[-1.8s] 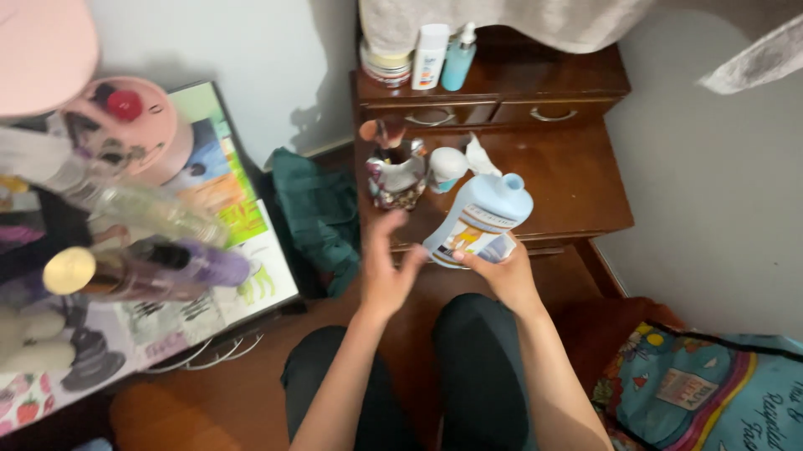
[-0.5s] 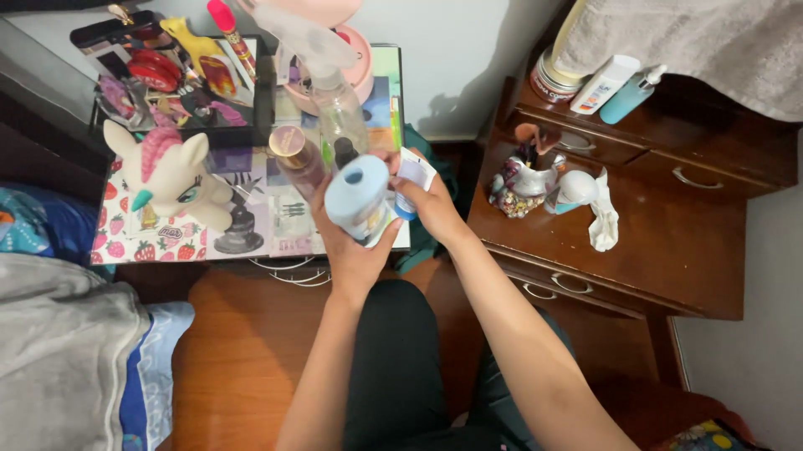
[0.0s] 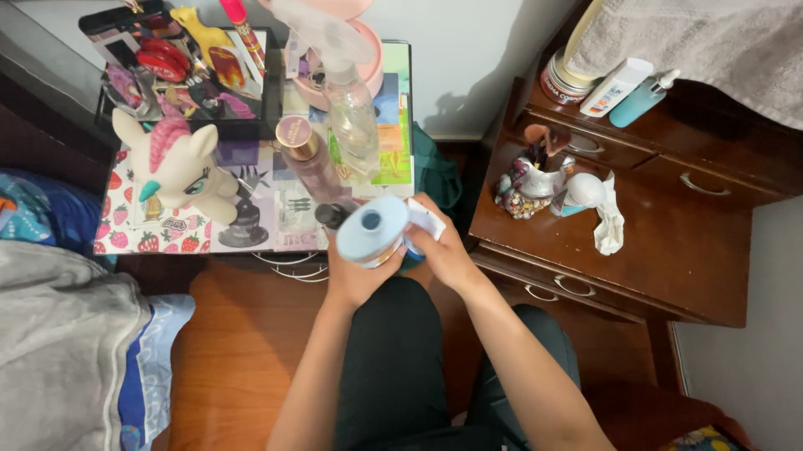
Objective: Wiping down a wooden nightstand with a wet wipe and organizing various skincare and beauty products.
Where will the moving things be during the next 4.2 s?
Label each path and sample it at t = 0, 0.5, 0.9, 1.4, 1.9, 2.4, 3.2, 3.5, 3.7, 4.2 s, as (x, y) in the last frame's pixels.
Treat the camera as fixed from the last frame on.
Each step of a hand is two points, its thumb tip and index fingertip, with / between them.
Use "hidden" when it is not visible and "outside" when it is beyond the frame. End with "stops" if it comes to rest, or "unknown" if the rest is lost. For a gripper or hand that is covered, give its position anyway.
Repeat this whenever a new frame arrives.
light blue lotion bottle: (374, 233) (389, 224) (295, 335) (278, 362) (314, 450) hidden hidden hidden hidden hidden
white tube with blue cap: (423, 225) (438, 206) (417, 211) (422, 199) (459, 163) (438, 185) (394, 180) stops
purple spray bottle with black cap: (331, 218) (347, 210) (266, 338) (252, 379) outside hidden hidden hidden hidden hidden
left hand: (400, 251)/(377, 212) (400, 249)/(350, 196) (324, 342)/(273, 327) (287, 361)/(227, 384) (318, 439)/outside (281, 426)/(258, 432) (361, 195)/(336, 165) (358, 207)/(304, 163) (361, 230)/(302, 200) (469, 225)/(481, 220)
right hand: (406, 227)/(399, 210) (418, 203)/(412, 193) (401, 200)/(394, 197) (409, 190)/(408, 181) (467, 143)/(456, 147) (415, 182)/(422, 169) (373, 207)/(396, 169) (384, 212)/(410, 166) (450, 232)/(477, 193) (672, 169)/(700, 159)

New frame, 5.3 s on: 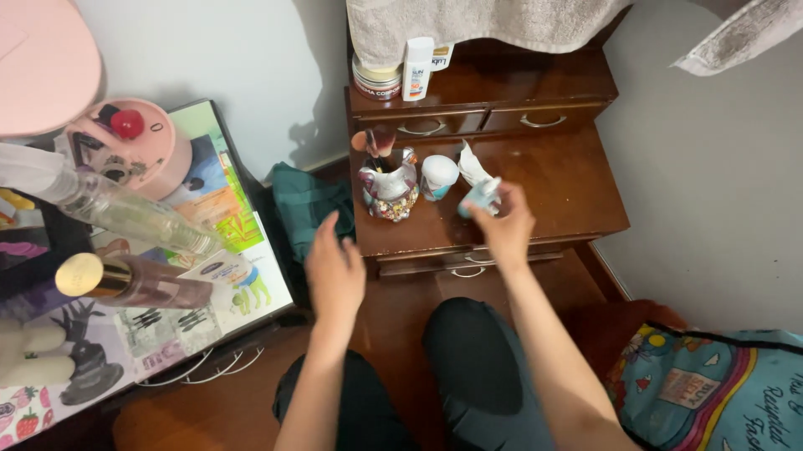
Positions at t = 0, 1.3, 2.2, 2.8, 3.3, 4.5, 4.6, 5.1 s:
teal dropper bottle: (478, 199) (435, 209) stops
white Lubriderm lotion bottle: (442, 56) (444, 59) (488, 152) (485, 188) (540, 172) (529, 190) (551, 183) (551, 183)
left hand: (348, 240)/(333, 214) (356, 211)/(346, 203) (355, 209)/(346, 202) (354, 210)/(345, 201) (353, 210)/(346, 202) (355, 210)/(348, 203) (355, 209)/(347, 202) (316, 131)/(302, 114)
right hand: (469, 203)/(492, 185) (431, 62)/(441, 42) (479, 172)/(493, 151) (473, 203)/(491, 179) (521, 187)/(551, 167) (537, 190)/(548, 169) (489, 161)/(491, 137) (440, 104)/(429, 95)

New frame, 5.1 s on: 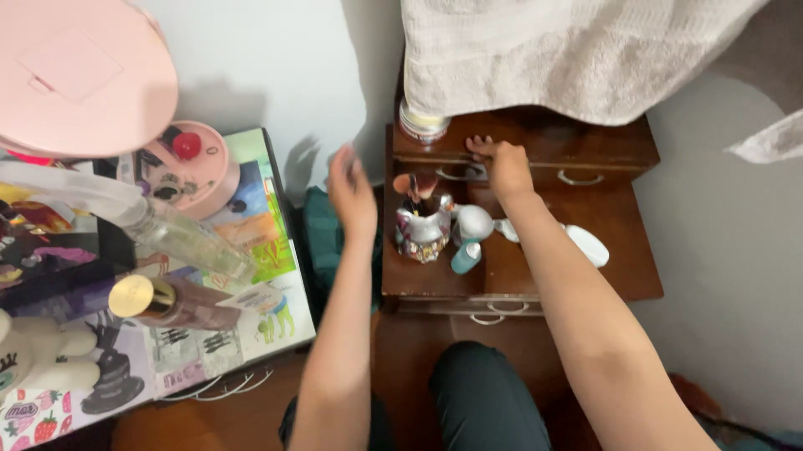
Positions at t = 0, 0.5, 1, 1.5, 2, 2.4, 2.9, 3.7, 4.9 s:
white tube with blue cap: (256, 298) (256, 298) (256, 298) (256, 298) (256, 298) (256, 298) (256, 298) (207, 344) hidden
cream lotion bottle with brown cap: hidden (411, 70) (350, 40) (322, 214) (237, 285) (228, 278) (197, 276) stops
left hand: (357, 164)/(346, 146) (435, 92)/(418, 46) (382, 83)/(358, 65) (349, 247)/(312, 227) (290, 300)/(254, 283) (279, 293)/(238, 279) (252, 299)/(187, 283) (160, 423)/(159, 393) (217, 409)/(206, 390)
right hand: (479, 150)/(470, 140) (483, 158)/(474, 149) (489, 155)/(474, 141) (480, 151)/(470, 135) (478, 151)/(466, 129) (484, 152)/(470, 128) (488, 154)/(473, 130) (481, 155)/(471, 128) (403, 125)/(445, 83)

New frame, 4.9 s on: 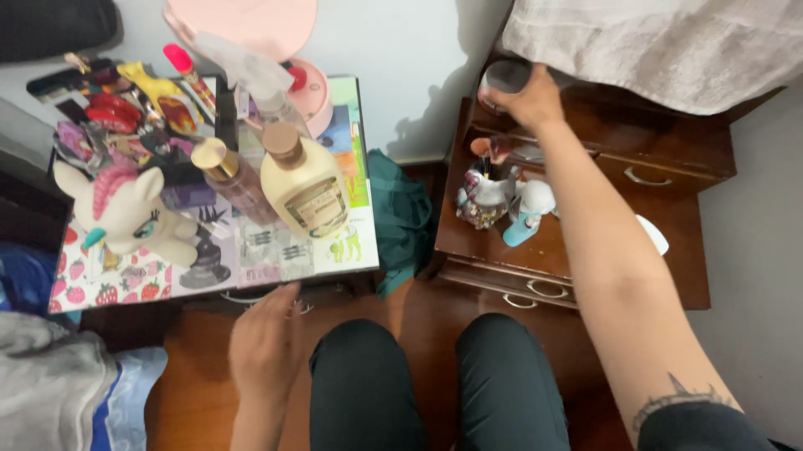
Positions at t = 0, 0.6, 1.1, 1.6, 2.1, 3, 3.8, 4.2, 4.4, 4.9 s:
round jar with silver lid: (504, 83) (499, 90) (510, 83) (460, 247) (450, 272) (436, 249) (432, 244) (424, 244) stops
white wet wipe: (575, 212) (575, 212) (575, 212) (575, 212) (597, 216) (660, 116) (602, 128) (496, 76) (488, 82) (494, 105)
left hand: (293, 304)/(289, 285) (399, 226)/(403, 213) (400, 228)/(401, 212) (414, 247)/(438, 206) (407, 251)/(448, 234) (402, 234)/(434, 219) (393, 228)/(428, 214) (385, 229)/(420, 214) stops
right hand: (486, 95)/(533, 61) (480, 102)/(523, 72) (487, 112)/(542, 39) (440, 279)/(484, 213) (561, 219)/(583, 200) (687, 148)/(688, 112) (578, 123)/(577, 106) (505, 87)/(483, 71) (499, 96)/(473, 85) (509, 126)/(476, 116)

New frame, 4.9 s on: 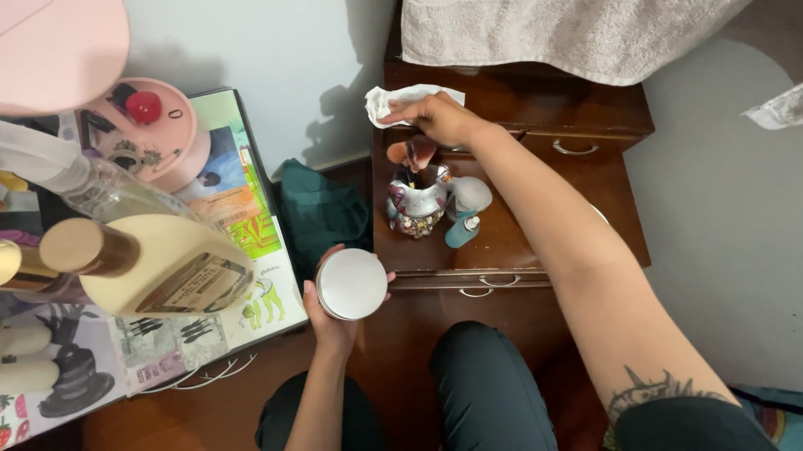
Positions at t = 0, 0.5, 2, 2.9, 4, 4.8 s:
round jar with silver lid: (351, 284) (349, 280) (362, 278) (359, 285) (366, 284) (368, 291)
white wet wipe: (399, 103) (489, 110) (505, 110) (521, 72) (470, 97) (468, 72)
left hand: (302, 279)/(342, 245) (301, 278)/(340, 242) (316, 272)/(354, 241) (312, 276)/(349, 244) (320, 277)/(356, 247) (323, 279)/(361, 249)
right hand: (421, 123)/(382, 119) (508, 125)/(485, 117) (504, 96)/(491, 76) (530, 101)/(523, 79) (491, 118)/(466, 104) (476, 95)/(466, 67)

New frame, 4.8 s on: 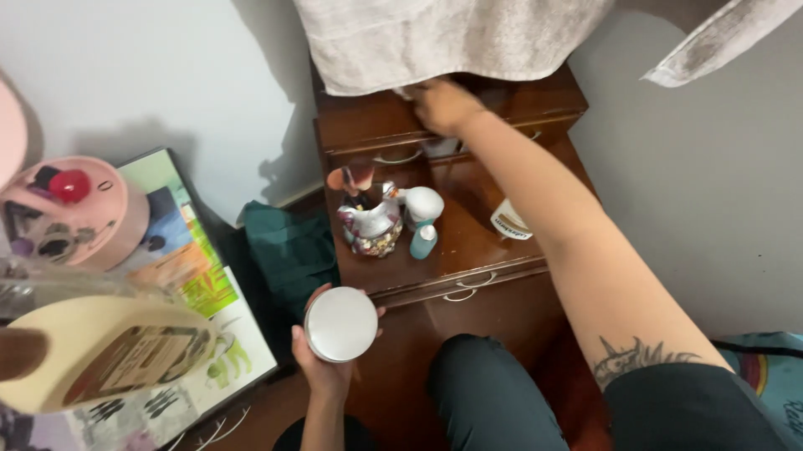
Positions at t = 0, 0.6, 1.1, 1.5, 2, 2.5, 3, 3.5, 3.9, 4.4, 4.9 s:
round jar with silver lid: (341, 324) (351, 321) (343, 313) (341, 316) (359, 313) (388, 307) (390, 319) (385, 317) (373, 317) (376, 312) (368, 300)
white wet wipe: (404, 91) (361, 119) (322, 143) (446, 130) (586, 107) (458, 256) (383, 271) (374, 278) (378, 283) (353, 291) (399, 340)
left hand: (292, 323)/(329, 283) (303, 317)/(339, 280) (295, 317)/(328, 278) (294, 320)/(328, 279) (311, 313)/(350, 274) (338, 304)/(374, 266) (353, 321)/(374, 275) (338, 312)/(376, 278) (319, 309)/(360, 275) (342, 303)/(380, 276) (398, 331)/(355, 296)
right hand: (420, 111)/(405, 86) (530, 105)/(551, 82) (348, 148)/(327, 144) (485, 132)/(446, 144) (601, 125)/(584, 111) (475, 281)/(466, 269) (416, 301)/(385, 279) (406, 304)/(383, 282) (404, 305)/(375, 290) (344, 339)/(354, 286) (396, 331)/(399, 329)

